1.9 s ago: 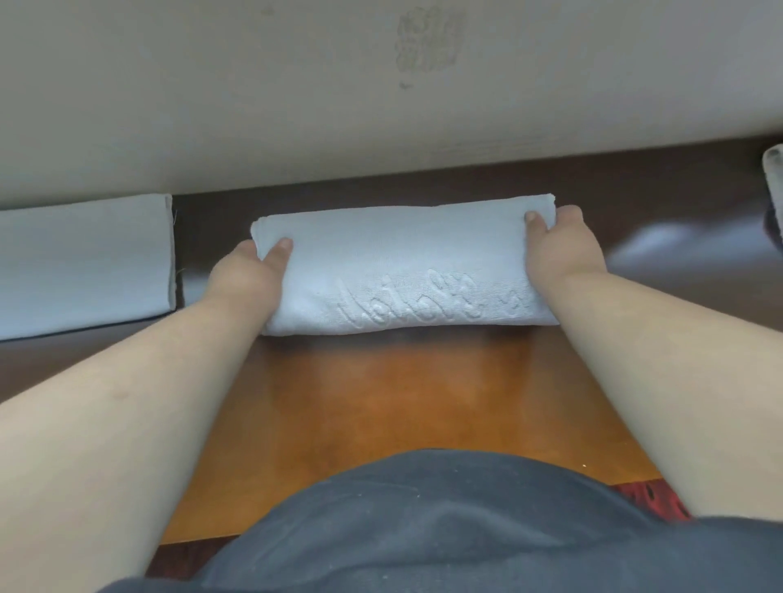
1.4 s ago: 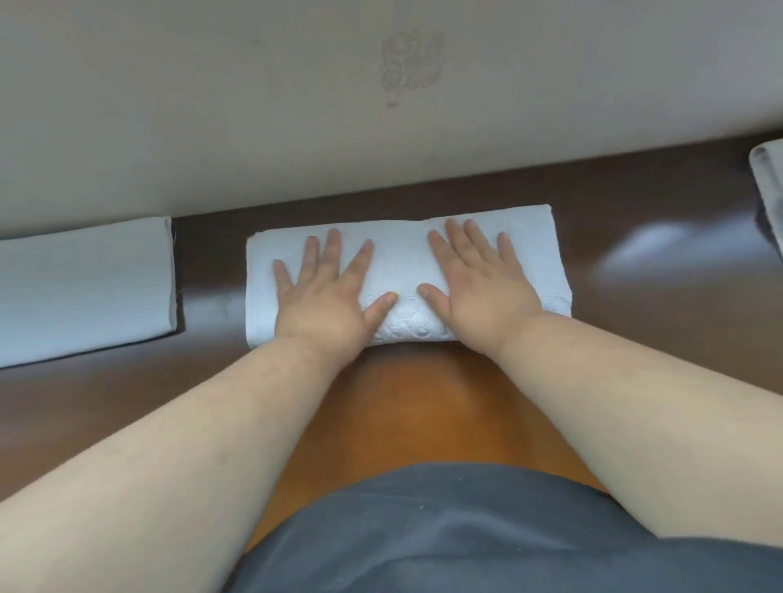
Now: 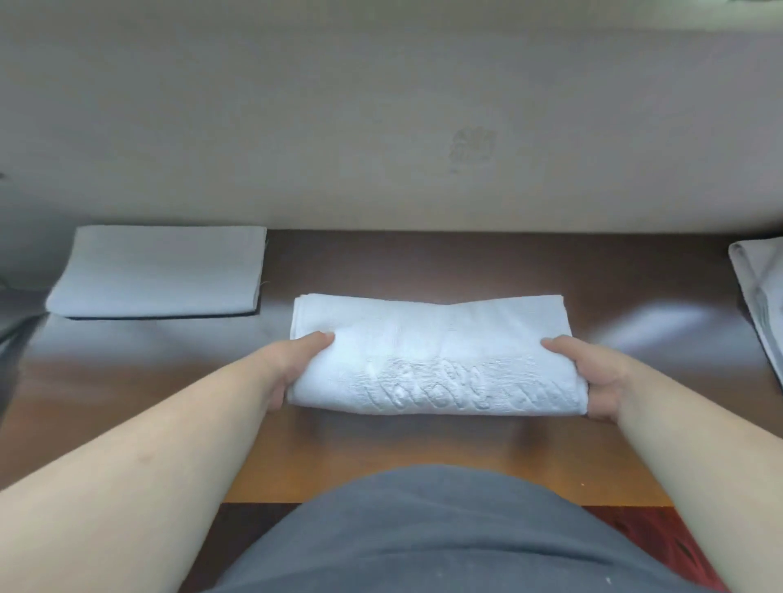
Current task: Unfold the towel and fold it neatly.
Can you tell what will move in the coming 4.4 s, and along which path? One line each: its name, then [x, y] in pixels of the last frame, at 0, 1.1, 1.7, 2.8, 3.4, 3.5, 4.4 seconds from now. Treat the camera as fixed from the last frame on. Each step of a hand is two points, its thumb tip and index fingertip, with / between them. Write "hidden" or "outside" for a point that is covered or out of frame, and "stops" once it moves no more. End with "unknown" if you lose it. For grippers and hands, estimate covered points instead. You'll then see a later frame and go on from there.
white towel with embossed lettering: [434, 355] [129, 242] [125, 238] [141, 247] [141, 247] [141, 247] hidden
left hand: [335, 336]/[333, 355] outside [18, 218]/[34, 232] [128, 248]/[119, 216] [106, 275]/[108, 232] [127, 274]/[133, 228] outside
right hand: [536, 348]/[522, 356] [281, 216]/[268, 220] [236, 234]/[237, 240] [172, 247]/[211, 216] [213, 277]/[257, 237] [235, 274]/[286, 240] unknown

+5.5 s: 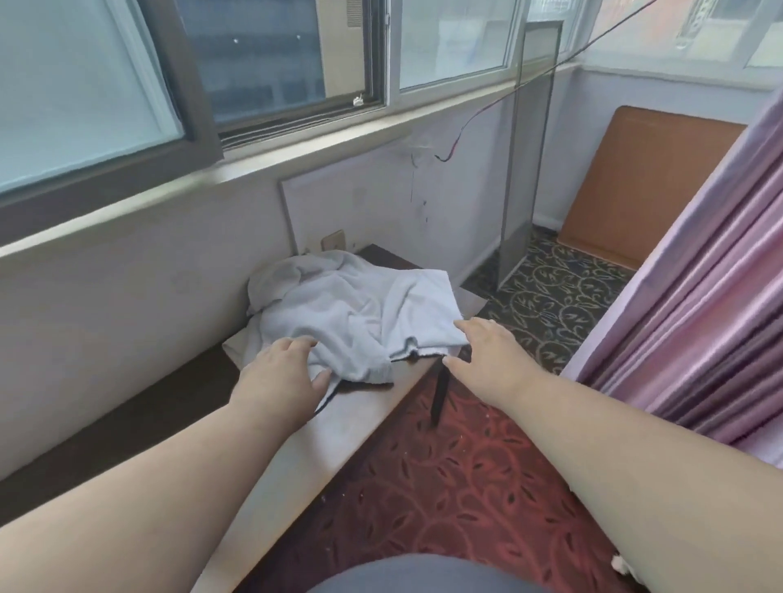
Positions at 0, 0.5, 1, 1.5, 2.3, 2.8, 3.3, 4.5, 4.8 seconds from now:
plain white towel with frayed edges: [321, 312] [321, 312] [321, 312] [332, 320] [331, 306] [311, 282] [222, 305] outside outside
left hand: [326, 366]/[312, 338] [295, 342]/[277, 323] [312, 301]/[292, 287] [324, 298]/[310, 298] [313, 267]/[313, 260] [295, 230]/[274, 229] [163, 243]/[140, 236] outside outside
right hand: [444, 355]/[457, 319] [395, 315]/[399, 289] [375, 287]/[381, 277] [345, 267]/[353, 270] [340, 271]/[345, 265] [296, 242]/[281, 238] [185, 254]/[159, 246] outside outside

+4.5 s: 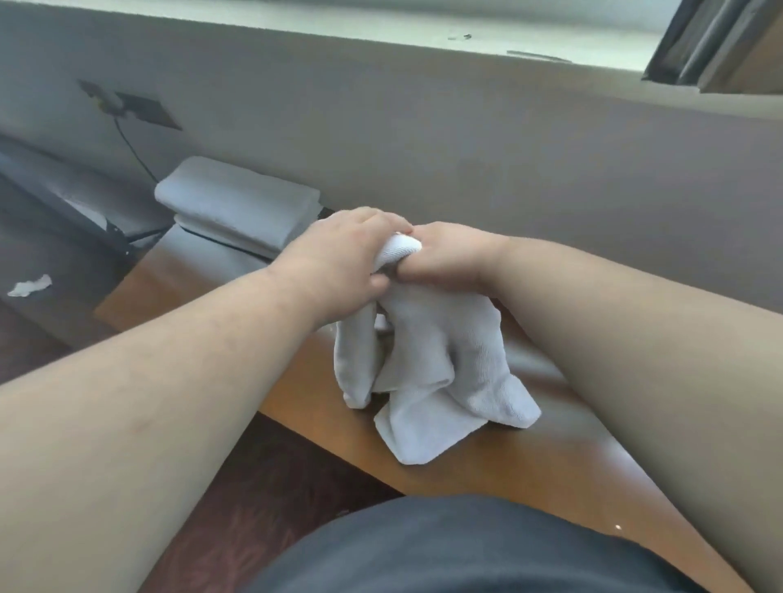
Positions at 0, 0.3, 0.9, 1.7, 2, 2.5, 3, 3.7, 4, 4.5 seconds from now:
plain white towel with frayed edges: [428, 348] [415, 339] [399, 347] [430, 368] [449, 371] [461, 380] [515, 397] [478, 353] [478, 353] [423, 362]
left hand: [377, 269]/[409, 226] [344, 257]/[339, 245] [390, 271]/[413, 237] [541, 297]/[542, 306] [568, 289]/[565, 297] [589, 305]/[577, 309] [658, 299]/[641, 300] [532, 377]/[538, 343] [451, 326]/[450, 309] [356, 277]/[346, 279]
right hand: [399, 267]/[387, 270] [433, 277]/[460, 262] [460, 377]/[464, 389] [474, 372]/[471, 372] [517, 384]/[536, 378] [528, 429]/[526, 433] [634, 478]/[652, 480] [578, 424]/[586, 397] [473, 329]/[473, 307] [358, 272]/[362, 243]

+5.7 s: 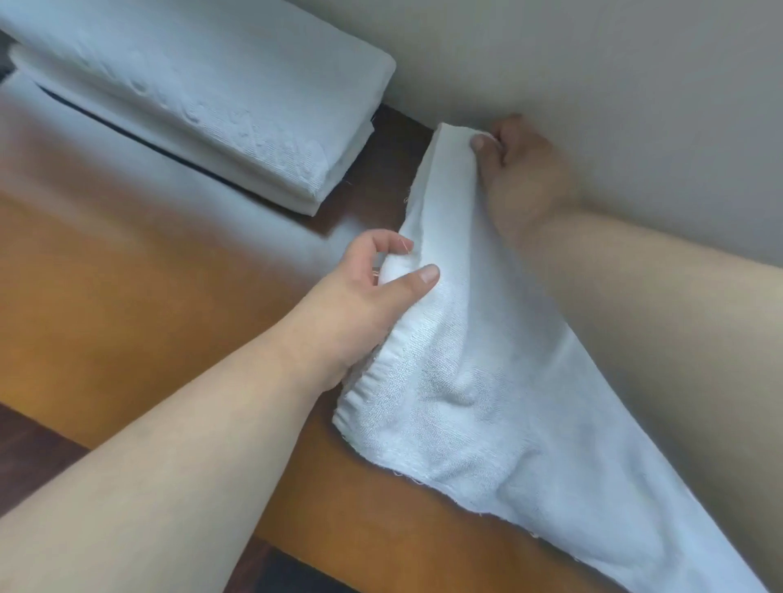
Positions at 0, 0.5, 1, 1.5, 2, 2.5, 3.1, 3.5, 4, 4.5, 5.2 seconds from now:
plain white towel with frayed edges: [526, 410] [517, 408] [541, 432] [557, 417] [549, 436] [539, 442] [561, 400] [545, 382] [528, 398] [512, 379] [500, 384]
left hand: [438, 269]/[414, 251] [381, 313]/[367, 264] [336, 374]/[308, 366] [345, 394]/[310, 402] [316, 351]/[310, 366] [337, 370]/[313, 379] [333, 371]/[356, 366] [313, 376]/[330, 362] [319, 328]/[291, 343] [364, 275]/[318, 291] [380, 260]/[334, 221]
right hand: [486, 132]/[492, 151] [468, 141]/[474, 153] [417, 233]/[372, 216] [412, 211]/[412, 209] [336, 385]/[326, 364] [346, 332]/[327, 339] [344, 352]/[333, 333] [334, 335]/[313, 318] [432, 222]/[420, 188] [407, 210]/[437, 159] [436, 200]/[448, 164]

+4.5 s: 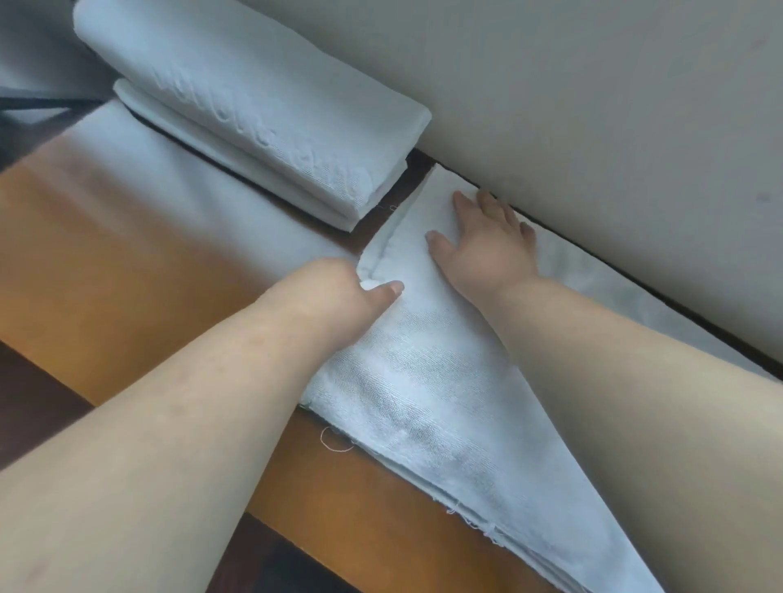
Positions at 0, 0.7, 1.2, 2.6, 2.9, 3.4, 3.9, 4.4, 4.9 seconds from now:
plain white towel with frayed edges: [526, 391] [515, 397] [511, 397] [524, 387] [541, 386] [534, 382] [603, 419] [648, 440] [648, 440]
left hand: [395, 283]/[350, 296] [409, 272]/[368, 238] [422, 246]/[403, 207] [454, 179]/[453, 158] [444, 242]/[430, 186] [380, 258]/[352, 279] [367, 274]/[337, 284] [596, 415]/[622, 379] outside
right hand: [433, 233]/[461, 194] [459, 227]/[470, 199] [473, 224]/[474, 195] [477, 225]/[487, 198] [502, 234]/[497, 190] [431, 268]/[447, 225] [434, 363]/[457, 312] [610, 469]/[626, 425] outside

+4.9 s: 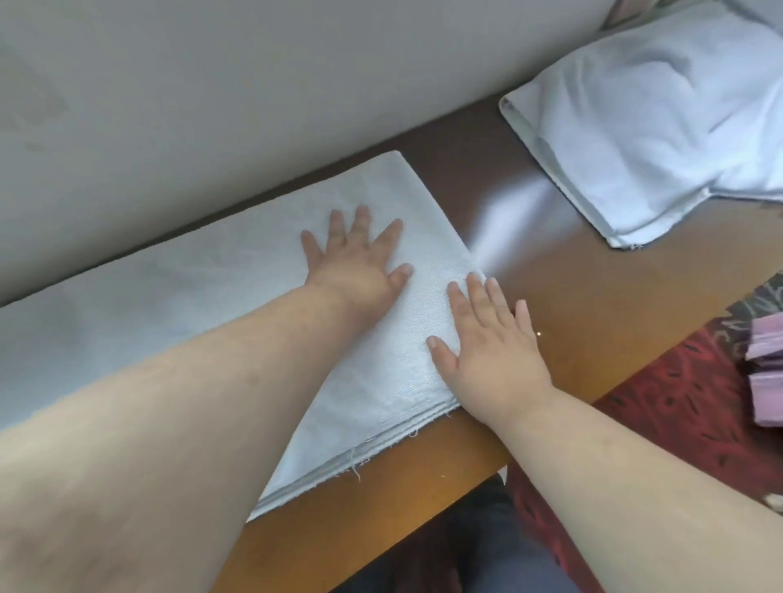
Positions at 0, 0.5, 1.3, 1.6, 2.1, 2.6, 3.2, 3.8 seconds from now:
left hand: [405, 262]/[395, 221] [411, 228]/[401, 191] [120, 309]/[79, 277] [141, 328]/[107, 290] [101, 360]/[58, 319] [135, 457]/[108, 415] [120, 520]/[73, 459] [470, 273]/[452, 233]
right hand: [436, 334]/[456, 280] [433, 294]/[415, 237] [249, 361]/[252, 304] [250, 360]/[255, 303] [255, 361]/[258, 303] [267, 377]/[257, 332] [456, 356]/[467, 299] [508, 361]/[517, 309]

